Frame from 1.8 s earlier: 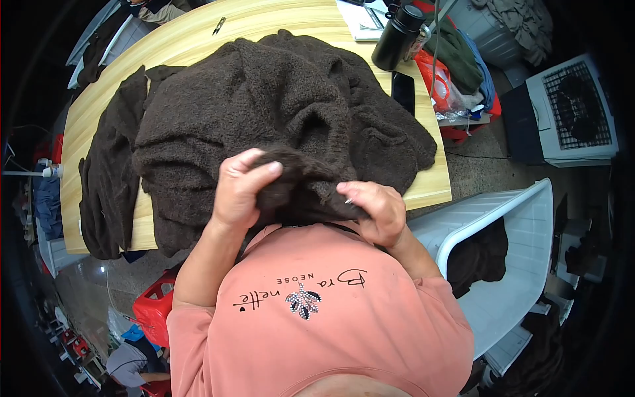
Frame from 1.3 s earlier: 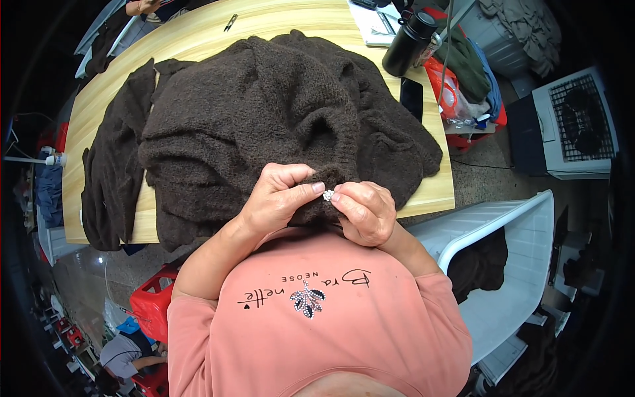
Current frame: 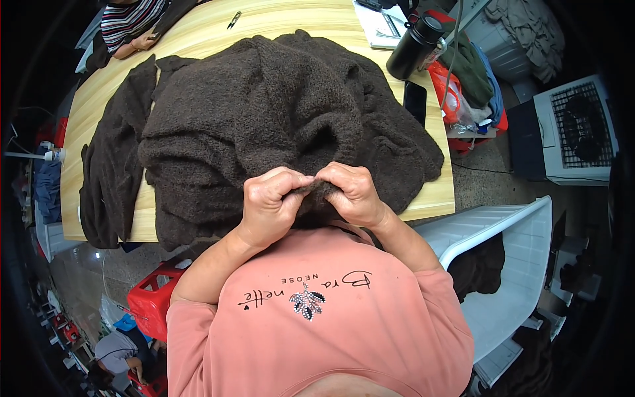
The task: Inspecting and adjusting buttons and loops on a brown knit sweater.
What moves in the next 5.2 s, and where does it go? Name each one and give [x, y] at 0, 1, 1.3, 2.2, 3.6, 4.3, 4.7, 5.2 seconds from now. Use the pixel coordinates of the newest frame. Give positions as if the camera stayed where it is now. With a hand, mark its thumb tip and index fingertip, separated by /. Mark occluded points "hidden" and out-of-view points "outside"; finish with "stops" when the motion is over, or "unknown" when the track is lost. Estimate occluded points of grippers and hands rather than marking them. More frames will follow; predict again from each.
brown knit sweater: [270, 137] [270, 138] [283, 124] [281, 127] [280, 130] [279, 133] [274, 135] [270, 134]
left hand: [302, 189]/[308, 182] [290, 189]/[298, 179] [300, 186]/[303, 181] [311, 202]/[313, 192] [256, 145]/[266, 138] [254, 155]/[266, 148] [317, 181]/[315, 180] [317, 193]/[322, 189]
right hand: [323, 191]/[316, 181] [321, 191]/[319, 180] [347, 182]/[344, 167] [327, 201]/[325, 198] [382, 183]/[369, 180] [347, 201]/[343, 190] [345, 219]/[337, 216] [332, 205]/[327, 199]

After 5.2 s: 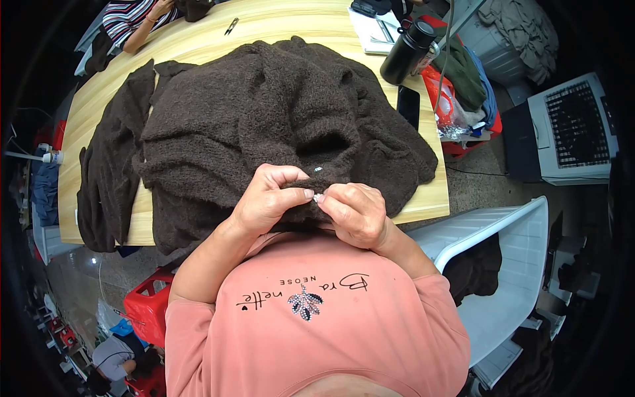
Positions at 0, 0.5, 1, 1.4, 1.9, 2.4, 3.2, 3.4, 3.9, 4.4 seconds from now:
brown knit sweater: [266, 137] [266, 134] [264, 134] [267, 133] [268, 135] [269, 133] [253, 135] [248, 134] [247, 137] [269, 134]
left hand: [311, 193]/[316, 190] [310, 189]/[315, 181] [305, 185]/[312, 176] [295, 191]/[307, 181] [294, 193]/[304, 184] [286, 178]/[292, 168] [298, 183]/[296, 177] [306, 191]/[302, 185] [312, 202]/[312, 196] [273, 139]/[281, 135]
right hand: [326, 205]/[321, 199] [324, 194]/[319, 188] [326, 190]/[316, 176] [322, 198]/[318, 189] [321, 202]/[315, 192] [312, 185]/[309, 175] [321, 184]/[319, 180] [316, 192]/[312, 186] [314, 188]/[312, 187] [325, 192]/[327, 178]

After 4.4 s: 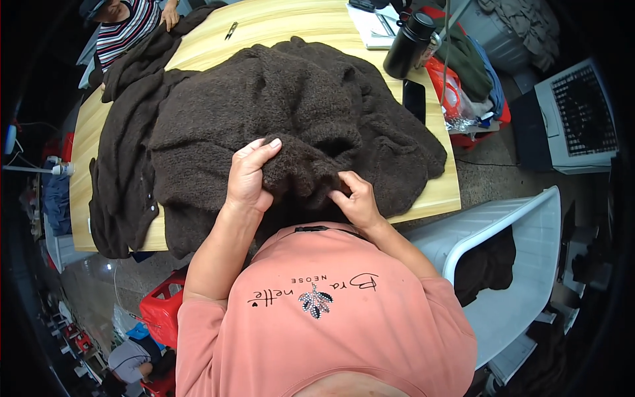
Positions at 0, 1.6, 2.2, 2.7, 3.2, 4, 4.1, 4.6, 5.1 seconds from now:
brown knit sweater: [273, 137] [274, 138] [274, 138] [271, 140] [271, 141] [253, 157] [249, 155] [461, 123] [570, 239]
left hand: [276, 143]/[283, 138] [309, 191]/[308, 181] [304, 193]/[308, 189] [302, 191]/[308, 187] [277, 212]/[284, 205] [311, 241]/[315, 212] [319, 235]/[322, 214] [532, 160]/[530, 146] unknown
right hand: [333, 191]/[334, 178] [326, 189]/[319, 183] [324, 194]/[312, 185] [323, 188]/[315, 181] [344, 179]/[347, 154] [323, 295]/[337, 294] [326, 305]/[340, 306] [424, 302]/[420, 296] [458, 318]/[456, 311]

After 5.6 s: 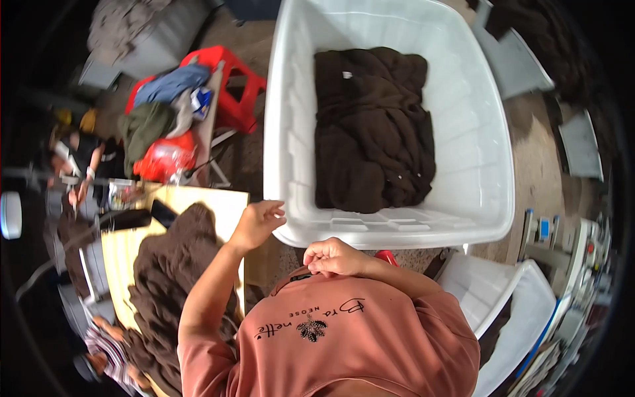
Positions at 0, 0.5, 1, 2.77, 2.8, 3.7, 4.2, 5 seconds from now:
brown knit sweater: [174, 298] [161, 371] outside [161, 386] [161, 385] outside outside [175, 392]
left hand: [279, 221]/[278, 203] [213, 333]/[194, 332] [218, 367]/[215, 369] [192, 358]/[190, 359] [190, 357]/[187, 358] [230, 372]/[229, 366] [229, 385]/[222, 383] [219, 347]/[220, 336]
right hand: [310, 268]/[307, 268] [244, 322]/[243, 321] [206, 344]/[210, 340] [200, 317]/[199, 313] [199, 312]/[196, 308] [191, 348]/[166, 351] [155, 332]/[160, 335] [198, 370]/[182, 362]

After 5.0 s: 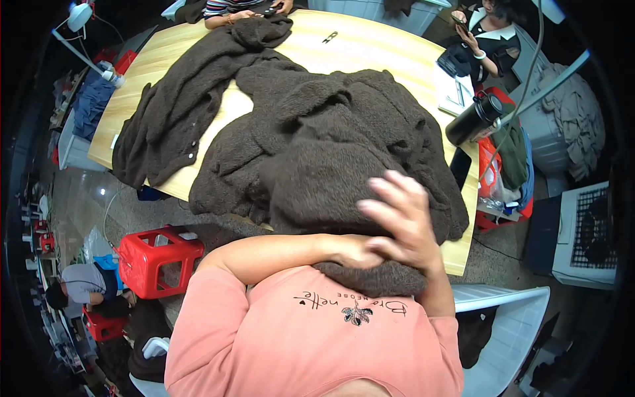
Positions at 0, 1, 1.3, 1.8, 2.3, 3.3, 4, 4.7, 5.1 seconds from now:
brown knit sweater: [327, 184] [342, 185] [359, 192] [334, 178] [362, 172] [355, 182] [370, 186] stops
left hand: [380, 266]/[390, 266] [223, 111]/[234, 77] [291, 156]/[302, 143] [182, 117]/[186, 102] [362, 201]/[366, 191] [282, 171]/[291, 159] [352, 179]/[354, 151] [370, 215]/[370, 214] [370, 203]/[371, 203]
right hand: [370, 248]/[371, 207] [454, 239]/[456, 236] [444, 222]/[462, 216] [429, 183]/[428, 177] [388, 211]/[399, 179] [414, 193]/[411, 191] [410, 206]/[421, 197] [376, 202]/[378, 200] [388, 199]/[384, 198]

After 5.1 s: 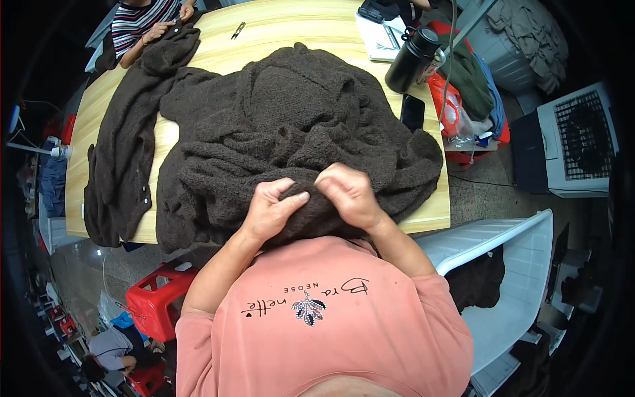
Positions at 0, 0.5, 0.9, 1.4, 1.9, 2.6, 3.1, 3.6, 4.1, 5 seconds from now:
brown knit sweater: [303, 179] [287, 179] [299, 178] [302, 173] [288, 177] [284, 180] stops
left hand: [305, 197]/[307, 196] [134, 170]/[141, 160] [217, 169]/[217, 159] [269, 173]/[267, 170] [286, 186]/[287, 183] [286, 196]/[292, 193] [280, 195]/[284, 190] [270, 205]/[278, 194] [266, 200]/[270, 187] [284, 199]/[285, 197]
right hand: [324, 185]/[321, 186] [358, 179]/[366, 162] [349, 142]/[347, 138] [347, 160]/[347, 146] [307, 215]/[294, 205] [307, 213]/[296, 206] [302, 204]/[292, 196] [300, 204]/[288, 193] [296, 198]/[287, 191] [299, 200]/[295, 191]

